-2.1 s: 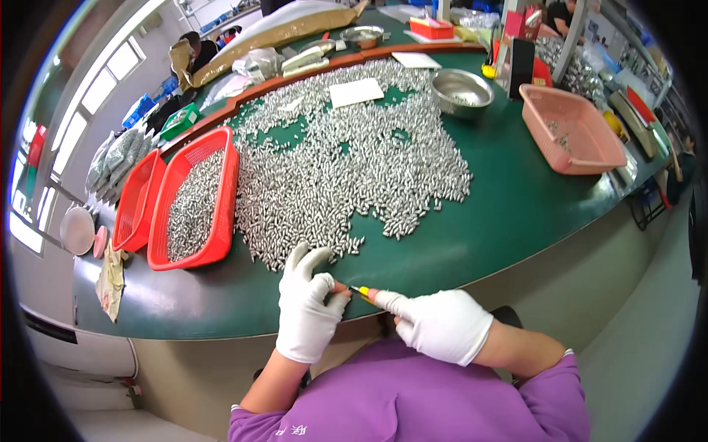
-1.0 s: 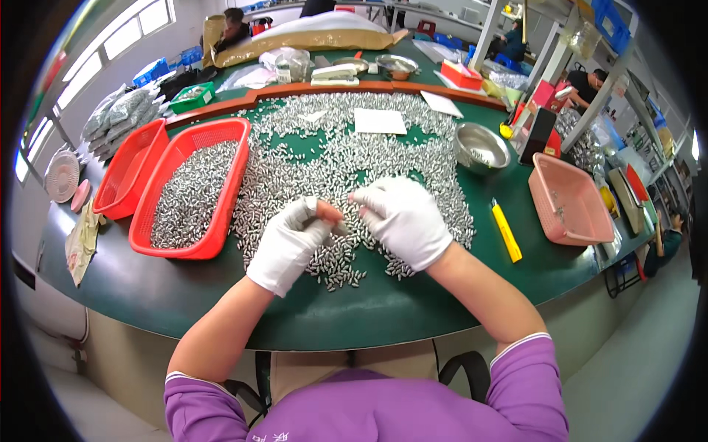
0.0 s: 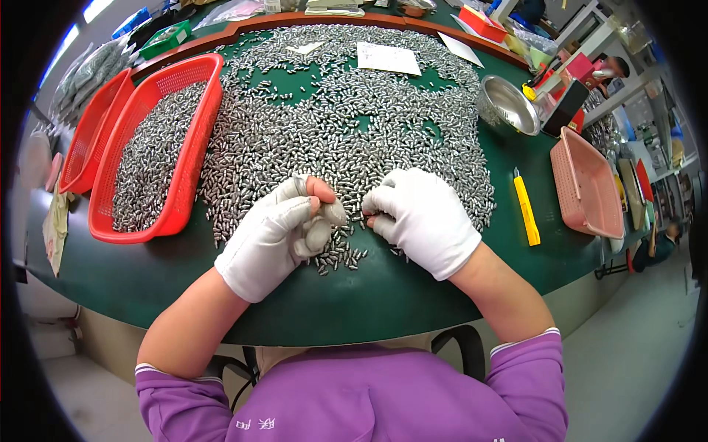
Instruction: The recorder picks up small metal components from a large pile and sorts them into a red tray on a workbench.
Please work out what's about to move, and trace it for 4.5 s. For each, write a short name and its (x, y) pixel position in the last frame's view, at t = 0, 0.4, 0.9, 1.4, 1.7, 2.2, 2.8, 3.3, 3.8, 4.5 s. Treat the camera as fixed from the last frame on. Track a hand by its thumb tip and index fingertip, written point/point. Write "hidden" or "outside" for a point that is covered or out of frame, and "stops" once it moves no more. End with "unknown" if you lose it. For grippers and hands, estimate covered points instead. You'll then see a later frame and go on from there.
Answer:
left hand: (315, 199)/(327, 195) (323, 202)/(331, 204) (331, 201)/(333, 201) (358, 232)/(353, 229) (352, 228)/(351, 233) (329, 208)/(342, 210) (352, 220)/(351, 227) (346, 214)/(353, 229) (333, 210)/(342, 215) (325, 192)/(334, 204)
right hand: (374, 220)/(376, 212) (372, 227)/(366, 219) (367, 234)/(367, 223) (361, 225)/(363, 216) (358, 228)/(361, 219) (370, 213)/(372, 204) (364, 224)/(367, 211) (368, 210)/(368, 196) (371, 215)/(368, 207) (363, 216)/(366, 208)

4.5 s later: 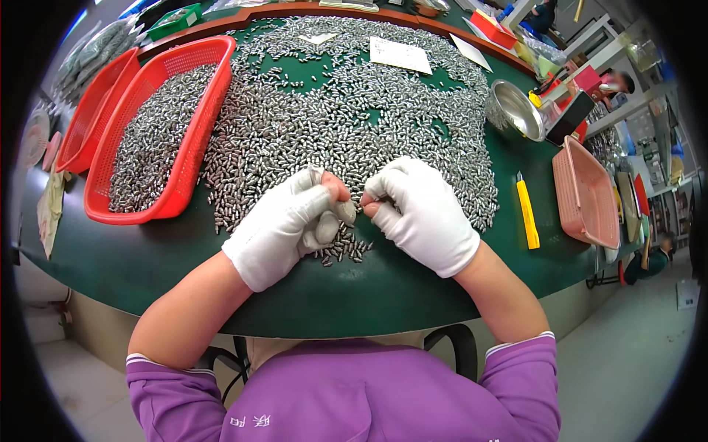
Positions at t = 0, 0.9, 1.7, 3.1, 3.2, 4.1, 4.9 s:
left hand: (335, 181)/(342, 194) (339, 188)/(351, 195) (359, 213)/(353, 213) (359, 217)/(357, 215) (357, 212)/(355, 213) (342, 204)/(350, 198) (353, 205)/(355, 212)
right hand: (371, 208)/(374, 201) (379, 201)/(377, 194) (372, 212)/(373, 201) (364, 223)/(365, 209) (368, 217)/(369, 204) (379, 208)/(381, 199) (379, 197)/(376, 188)

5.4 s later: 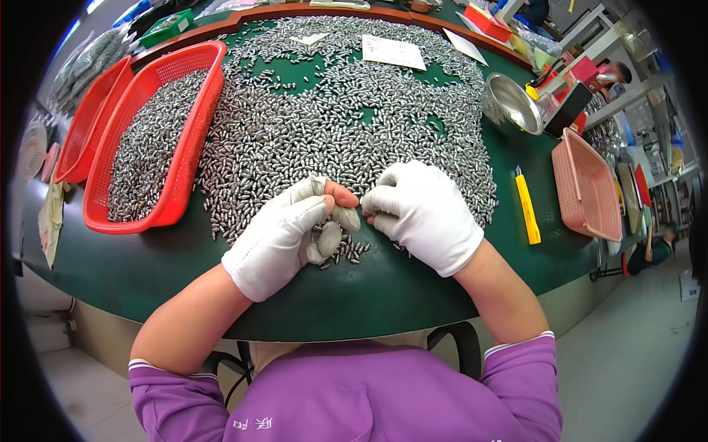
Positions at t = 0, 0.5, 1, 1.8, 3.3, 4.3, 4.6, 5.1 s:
left hand: (334, 192)/(348, 198) (358, 226)/(354, 215) (350, 212)/(356, 218) (334, 195)/(336, 194) (343, 200)/(342, 201) (343, 206)/(354, 220) (344, 209)/(349, 217) (341, 204)/(342, 204)
right hand: (377, 218)/(374, 210) (359, 222)/(361, 215) (376, 196)/(375, 185) (370, 210)/(373, 201) (369, 201)/(370, 192) (374, 202)/(379, 190) (375, 204)/(379, 192) (372, 243)/(373, 230)

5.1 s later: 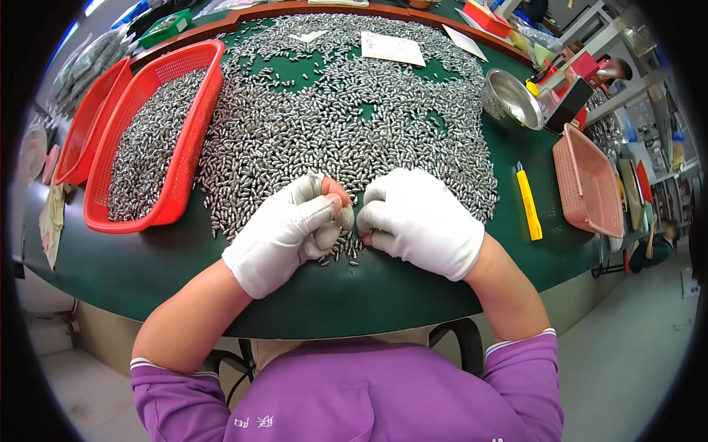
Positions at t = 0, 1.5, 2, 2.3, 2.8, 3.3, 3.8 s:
left hand: (339, 200)/(340, 199) (348, 217)/(344, 215) (326, 194)/(330, 186) (325, 185)/(330, 187) (358, 222)/(355, 224) (346, 205)/(353, 218) (330, 191)/(341, 192)

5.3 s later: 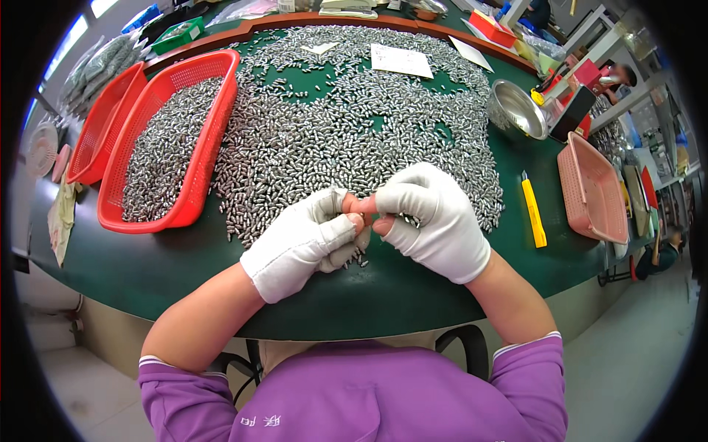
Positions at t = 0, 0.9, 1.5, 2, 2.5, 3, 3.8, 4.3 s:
yellow utility knife: (533, 211) (528, 245) (525, 264) (397, 330) (386, 330) (386, 325) (537, 225) (537, 225)
left hand: (357, 213)/(360, 219) (141, 122)/(138, 123) (344, 295)/(345, 293) (345, 299)/(349, 296) (341, 300)/(342, 301) (342, 299)/(342, 300) (332, 190)/(336, 183) (320, 195)/(329, 187)
right hand: (379, 221)/(371, 203) (515, 173)/(521, 159) (511, 284)/(516, 253) (405, 355)/(401, 315) (400, 358)/(392, 314) (406, 358)/(394, 313) (471, 222)/(472, 205) (397, 201)/(387, 201)

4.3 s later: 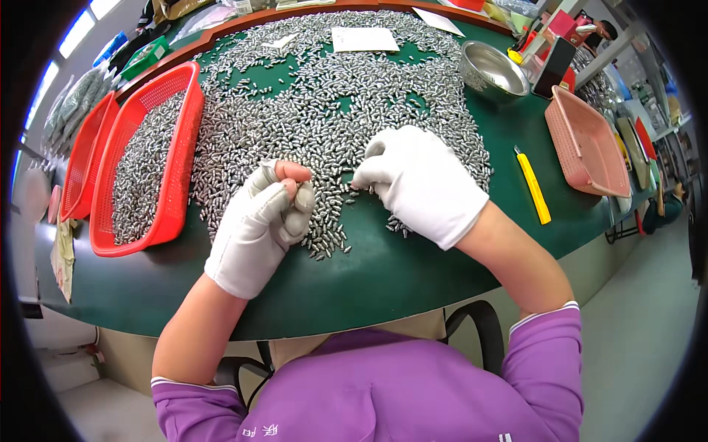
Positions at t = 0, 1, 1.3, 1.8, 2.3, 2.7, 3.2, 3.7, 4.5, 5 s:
yellow utility knife: (533, 186) (533, 186) (533, 186) (533, 186) (533, 186) (533, 186) (533, 186) (531, 179) (433, 301) (376, 298)
left hand: (289, 183)/(299, 174) (321, 206)/(328, 204) (335, 215)/(337, 217) (326, 202)/(335, 217) (319, 204)/(326, 208) (271, 169)/(276, 169) (116, 153)/(116, 156) (318, 270)/(314, 272) (330, 275)/(335, 272) (329, 281)/(329, 281)
right hand: (377, 178)/(367, 180) (359, 198)/(360, 184) (351, 215)/(348, 198) (353, 211)/(347, 201) (359, 200)/(353, 186) (358, 186)/(353, 175) (356, 175)/(352, 167) (531, 182)/(545, 162) (445, 323)/(449, 280) (402, 337)/(384, 300)

